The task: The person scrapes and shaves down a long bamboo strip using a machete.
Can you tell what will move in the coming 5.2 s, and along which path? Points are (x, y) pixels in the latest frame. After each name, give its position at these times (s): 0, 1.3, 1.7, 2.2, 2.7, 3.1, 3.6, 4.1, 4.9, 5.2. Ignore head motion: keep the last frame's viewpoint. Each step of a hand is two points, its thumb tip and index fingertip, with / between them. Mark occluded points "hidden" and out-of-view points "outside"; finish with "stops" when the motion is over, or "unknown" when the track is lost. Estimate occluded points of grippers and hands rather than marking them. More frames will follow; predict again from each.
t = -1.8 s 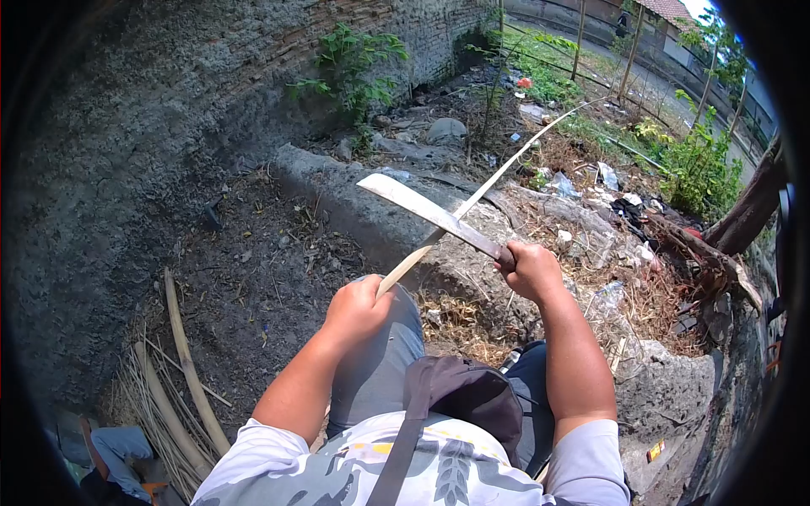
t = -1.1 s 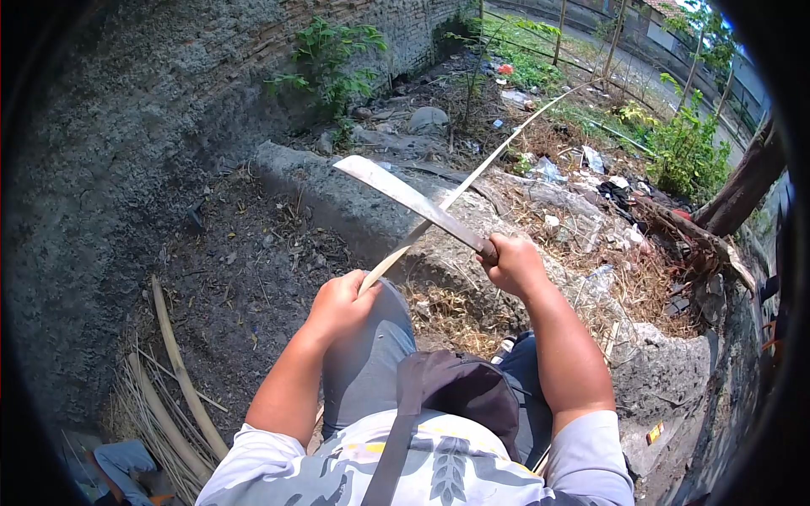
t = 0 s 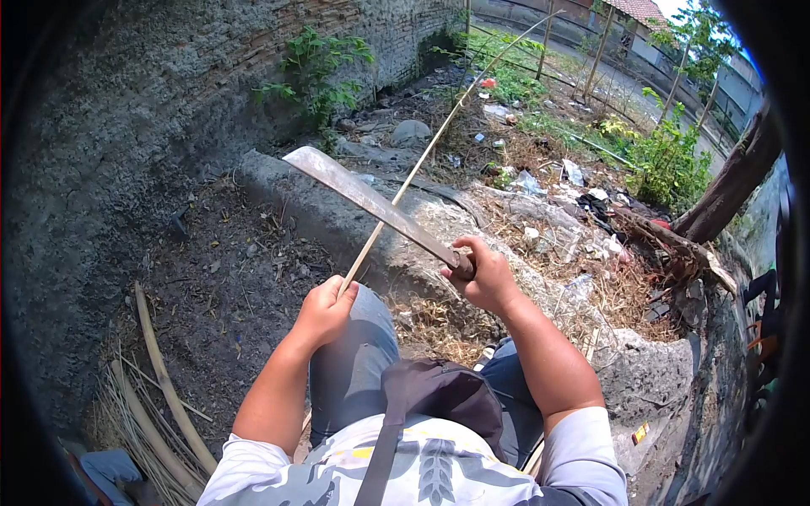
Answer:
machete with brown handle: (386, 213) (359, 164) (391, 147) (428, 119) (377, 149) (381, 163) (401, 174) (430, 151) (349, 227) (376, 234)
long thin bamboo strip: (418, 166) (324, 137) (379, 124) (422, 100) (361, 117) (356, 121) (387, 84) (352, 97) (379, 167) (417, 178)
left hand: (356, 283)/(344, 301) (363, 279)/(339, 276) (392, 219)/(374, 219) (416, 176)/(407, 171) (373, 232)/(352, 231) (397, 251)/(368, 250) (418, 259)/(386, 258) (323, 267)/(318, 285) (307, 299)/(301, 318) (334, 310)/(325, 327)
right hand: (444, 274)/(457, 243) (589, 337)/(594, 331) (481, 487)/(477, 489) (514, 457)/(510, 460) (585, 347)/(583, 346) (399, 321)/(411, 220) (404, 289)/(418, 227) (461, 228)/(464, 244) (415, 277)/(424, 266) (451, 266)/(454, 257)

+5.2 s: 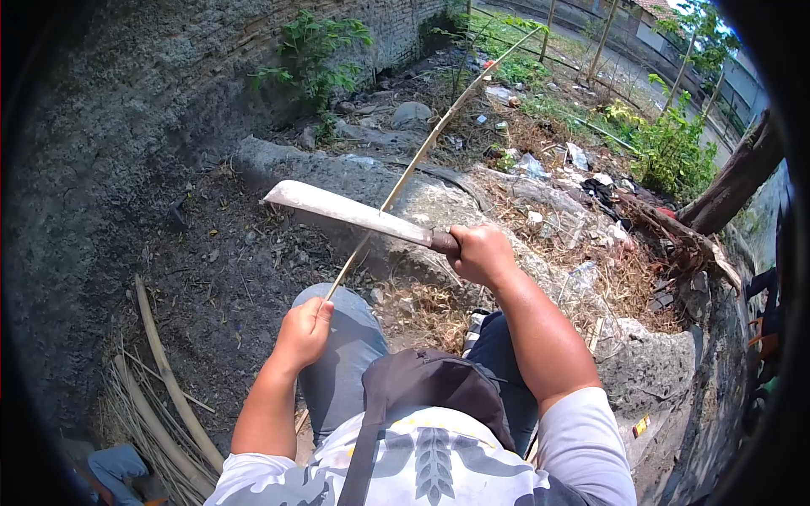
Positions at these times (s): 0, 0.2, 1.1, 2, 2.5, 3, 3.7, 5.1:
machete with brown handle: (373, 220) (352, 233) (375, 224) (430, 173) (390, 205) (368, 246) (348, 269) (391, 204)
long thin bamboo strip: (415, 162) (407, 162) (407, 180) (410, 203) (395, 189) (402, 206) (404, 188) (416, 194)
left hand: (330, 302)/(321, 319) (331, 295)/(320, 313) (319, 317)/(311, 326) (299, 359)/(297, 370) (294, 348)/(292, 363) (314, 359)/(305, 365) (343, 339)/(324, 341) (351, 354)/(335, 353)
right hand: (453, 254)/(455, 244) (440, 264)/(445, 254) (465, 264)/(464, 254) (485, 236)/(485, 224) (474, 241)/(479, 233) (459, 268)/(460, 260) (445, 276)/(447, 265) (473, 244)/(467, 231)

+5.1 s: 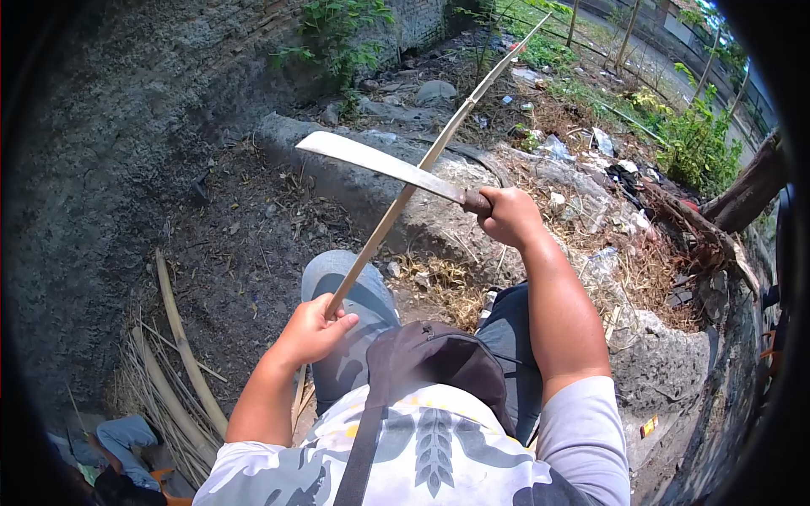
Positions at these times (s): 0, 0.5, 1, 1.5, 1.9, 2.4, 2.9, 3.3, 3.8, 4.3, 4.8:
machete with brown handle: (405, 172) (400, 194) (382, 217) (386, 192) (404, 189) (410, 181) (404, 185) (383, 197) (431, 156) (455, 143) (424, 165)
long thin bamboo strip: (428, 161) (442, 185) (425, 183) (424, 172) (431, 171) (443, 175) (436, 175) (430, 172) (422, 182) (426, 180) (408, 197)
left hand: (356, 320)/(340, 318) (350, 335)/(336, 333) (353, 320)/(335, 320) (348, 319)/(328, 319) (346, 321)/(327, 316) (350, 329)/(333, 324) (349, 331)/(330, 328) (359, 314)/(338, 312) (337, 305)/(319, 314) (309, 330)/(295, 341) (269, 353)/(261, 363)
right hand: (487, 215)/(482, 202) (487, 221)/(485, 212) (466, 236)/(465, 227) (472, 228)/(474, 218) (495, 222)/(491, 212) (493, 225)/(490, 217) (474, 237)/(472, 223) (468, 231)/(472, 214) (495, 213)/(498, 203) (510, 209)/(511, 200) (497, 217)/(500, 207)

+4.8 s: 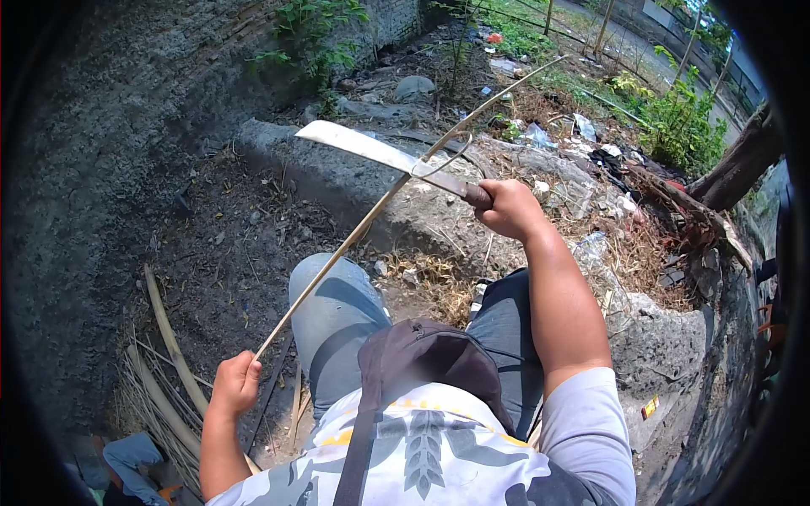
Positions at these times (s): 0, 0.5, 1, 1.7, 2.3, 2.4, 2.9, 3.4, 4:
machete with brown handle: (402, 162) (375, 179) (396, 157) (382, 165) (466, 103) (411, 126) (388, 149) (432, 120) (429, 134)
long thin bamboo strip: (389, 195) (353, 148) (405, 191) (412, 155) (379, 154) (378, 152) (385, 173) (429, 184) (420, 173)
left hand: (260, 362)/(253, 373) (273, 346)/(284, 367) (297, 346)/(310, 374) (307, 322)/(322, 356) (296, 325)/(317, 359) (299, 319)/(319, 351) (295, 331)/(306, 354) (311, 347)/(314, 362) (310, 334)/(304, 345)
right hand: (479, 210)/(482, 199) (462, 215)/(470, 205) (474, 211)/(478, 200) (464, 213)/(471, 202) (489, 187)/(494, 180) (473, 201)/(481, 193) (473, 205)/(480, 194) (482, 197)/(487, 187) (479, 204)/(479, 195)

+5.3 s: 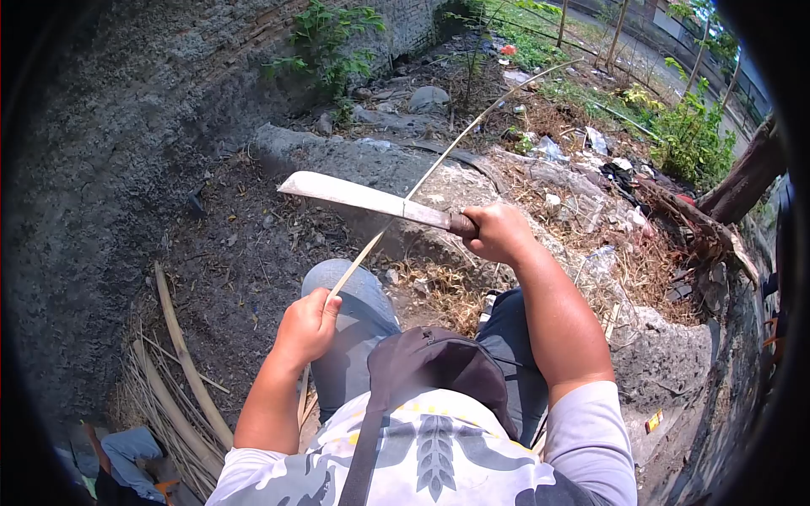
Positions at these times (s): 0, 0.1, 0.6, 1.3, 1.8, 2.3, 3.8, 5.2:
machete with brown handle: (386, 204) (376, 218) (448, 144) (386, 205) (411, 174) (439, 148) (409, 170) (357, 258)
long thin bamboo strip: (420, 183) (416, 183) (426, 184) (424, 188) (401, 203) (412, 194) (404, 190) (427, 186)
left hand: (339, 297)/(329, 309) (340, 297)/(328, 309) (332, 317)/(325, 325) (337, 318)/(331, 327) (302, 340)/(298, 343) (295, 347)/(291, 351) (324, 329)/(323, 339) (375, 331)/(356, 324)
right hand: (473, 239)/(473, 229) (463, 248)/(465, 236) (488, 213)/(489, 204) (470, 243)/(470, 233) (482, 228)/(480, 217) (500, 217)/(498, 204) (480, 226)/(483, 217) (453, 260)/(454, 249)

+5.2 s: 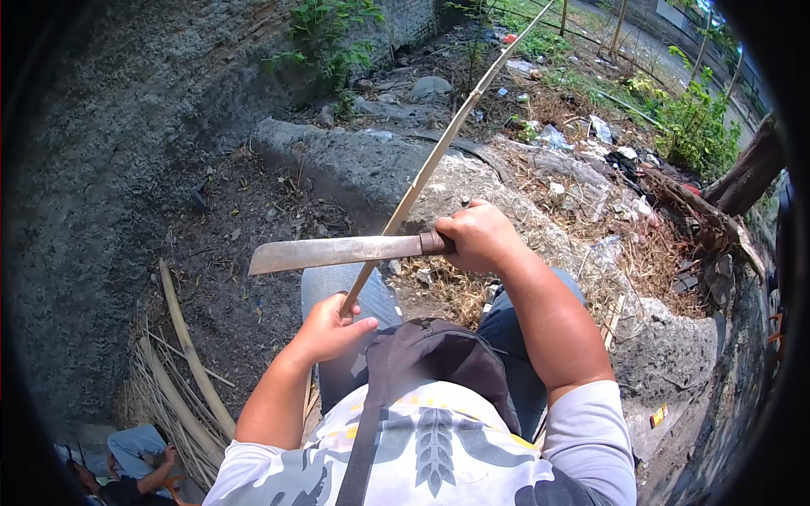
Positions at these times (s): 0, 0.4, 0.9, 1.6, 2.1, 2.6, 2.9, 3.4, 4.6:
machete with brown handle: (354, 249) (406, 176) (371, 212) (371, 230) (412, 156) (368, 230) (433, 154) (407, 172) (477, 105)
long thin bamboo strip: (424, 175) (436, 166) (420, 163) (430, 168) (408, 176) (406, 169) (419, 188) (403, 193) (437, 162)
left hand: (373, 322)/(355, 315) (342, 321)/(343, 339) (338, 315)/(337, 329) (332, 307)/(331, 321) (317, 325)/(318, 337) (331, 310)/(327, 322) (318, 325)/(314, 337) (314, 323)/(311, 336) (322, 309)/(316, 322)
right hand: (452, 250)/(453, 238) (485, 219)/(486, 208) (463, 245)/(464, 229) (462, 236)/(463, 226) (474, 216)/(477, 204) (464, 242)/(467, 229) (500, 210)/(496, 201) (492, 211)/(491, 199) (514, 186)/(518, 180)

